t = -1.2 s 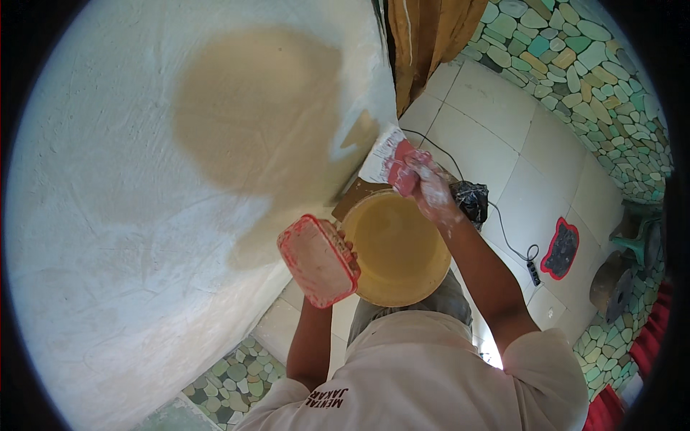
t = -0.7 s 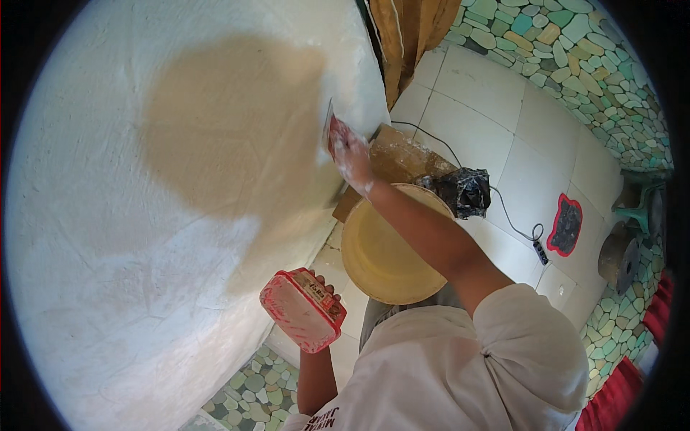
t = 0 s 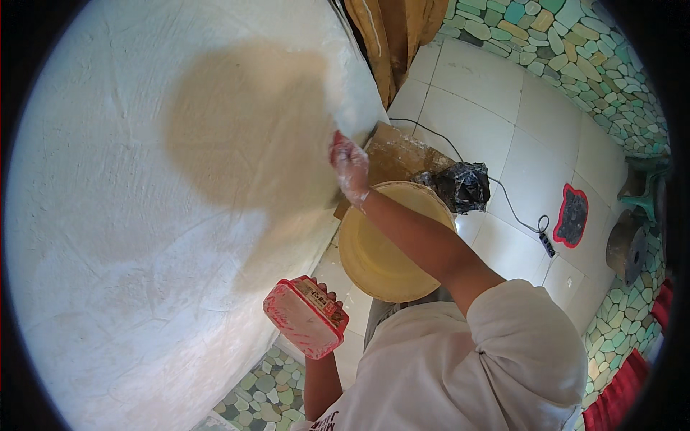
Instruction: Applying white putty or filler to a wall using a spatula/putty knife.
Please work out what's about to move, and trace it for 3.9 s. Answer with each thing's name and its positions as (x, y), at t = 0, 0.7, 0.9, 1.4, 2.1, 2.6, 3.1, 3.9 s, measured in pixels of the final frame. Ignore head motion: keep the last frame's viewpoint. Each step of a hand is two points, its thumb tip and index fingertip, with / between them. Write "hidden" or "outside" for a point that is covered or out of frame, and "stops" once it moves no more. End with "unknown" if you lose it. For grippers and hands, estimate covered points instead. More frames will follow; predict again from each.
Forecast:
red putty scraper: (336, 142) (346, 147) (339, 129) (332, 127) (257, 206) outside outside outside
red plastic putty tub: (305, 317) (287, 336) (282, 341) (260, 354) (239, 370) (283, 394) (307, 421) outside
left hand: (284, 307)/(309, 283) (268, 324)/(291, 303) (264, 332)/(286, 310) (244, 346)/(262, 326) (225, 363)/(232, 351) (256, 386)/(261, 378) unknown
right hand: (337, 145)/(329, 136) (344, 147)/(339, 138) (340, 134)/(338, 127) (329, 134)/(331, 124) (260, 214)/(257, 200) outside outside outside

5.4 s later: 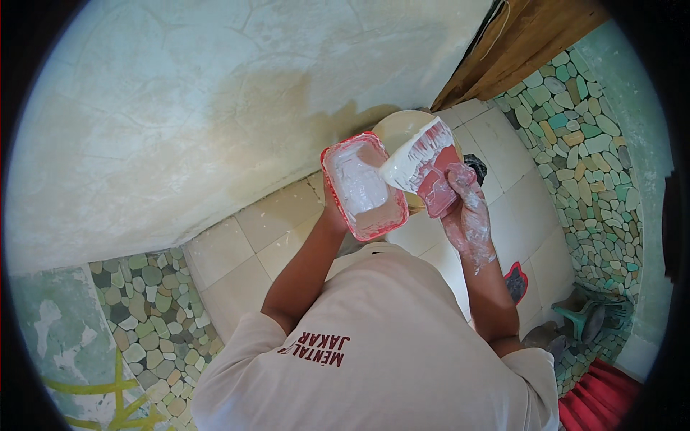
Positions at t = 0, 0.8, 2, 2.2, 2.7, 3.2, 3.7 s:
red putty scraper: (425, 164) (417, 65) (395, 76) (408, 76) (389, 86) (370, 93) (366, 93)
red plastic putty tub: (363, 186) (303, 112) (311, 111) (314, 127) (314, 133) (313, 147) (305, 163)
left hand: (328, 168)/(365, 153) (299, 99)/(319, 101) (311, 103)/(325, 108) (314, 120)/(326, 125) (312, 125)/(325, 131) (311, 137)/(324, 143) (293, 151)/(318, 151)
right hand: (454, 177)/(452, 162) (421, 66)/(422, 65) (392, 83)/(397, 76) (403, 84)/(408, 79) (386, 92)/(388, 87) (372, 104)/(374, 96) (362, 99)/(367, 94)

